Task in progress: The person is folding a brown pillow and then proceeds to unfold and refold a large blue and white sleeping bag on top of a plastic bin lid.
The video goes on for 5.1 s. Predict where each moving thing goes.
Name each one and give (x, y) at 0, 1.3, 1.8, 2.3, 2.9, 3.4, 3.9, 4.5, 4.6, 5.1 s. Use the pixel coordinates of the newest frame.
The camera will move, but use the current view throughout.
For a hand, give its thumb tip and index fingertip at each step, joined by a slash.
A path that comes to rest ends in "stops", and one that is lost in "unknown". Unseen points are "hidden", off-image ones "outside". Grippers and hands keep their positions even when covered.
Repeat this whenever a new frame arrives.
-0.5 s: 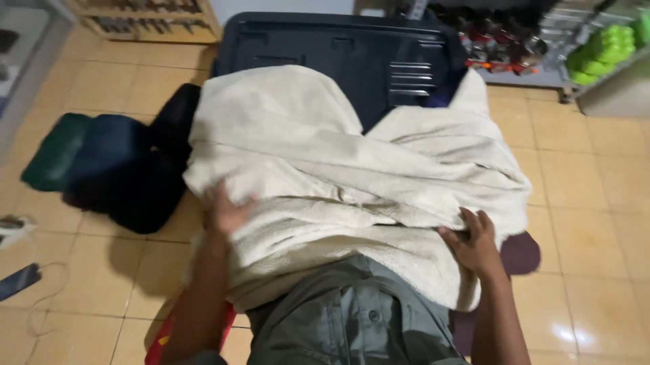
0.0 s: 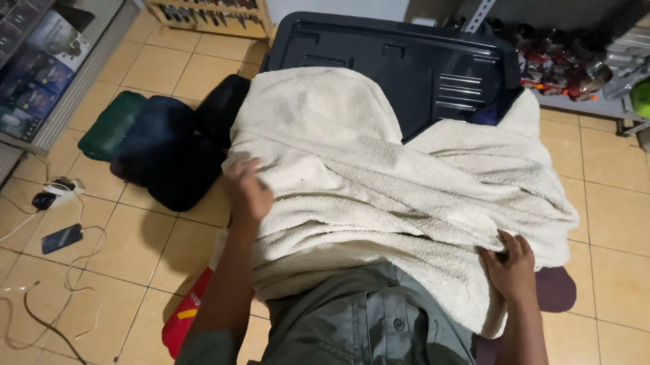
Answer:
blue sleeping bag with white fleece lining: (391, 193) (428, 193) (427, 196) (420, 196) (403, 200) (402, 202) (405, 198) (434, 198) stops
left hand: (260, 184)/(258, 160) (409, 220)/(408, 190) (396, 210)/(395, 185) (309, 179)/(301, 159) (212, 167)/(195, 158) (305, 203)/(306, 186) (380, 189)/(382, 162) (512, 242)/(506, 264) (508, 238)/(504, 261) (491, 240)/(491, 262)
right hand: (486, 254)/(500, 235) (421, 244)/(447, 221) (484, 259)/(487, 246) outside (545, 267)/(575, 247) (516, 271)/(520, 264) (503, 273)/(501, 270) (514, 260)/(528, 252) (508, 270)/(530, 258) (500, 274)/(529, 264)

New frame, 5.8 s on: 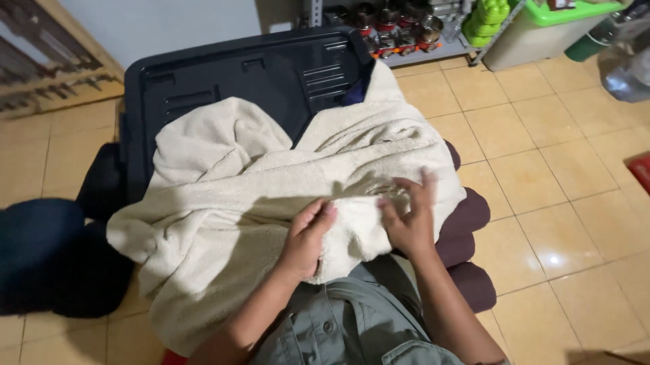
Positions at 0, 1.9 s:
left hand: (333, 205)/(342, 211) (94, 190)/(91, 187)

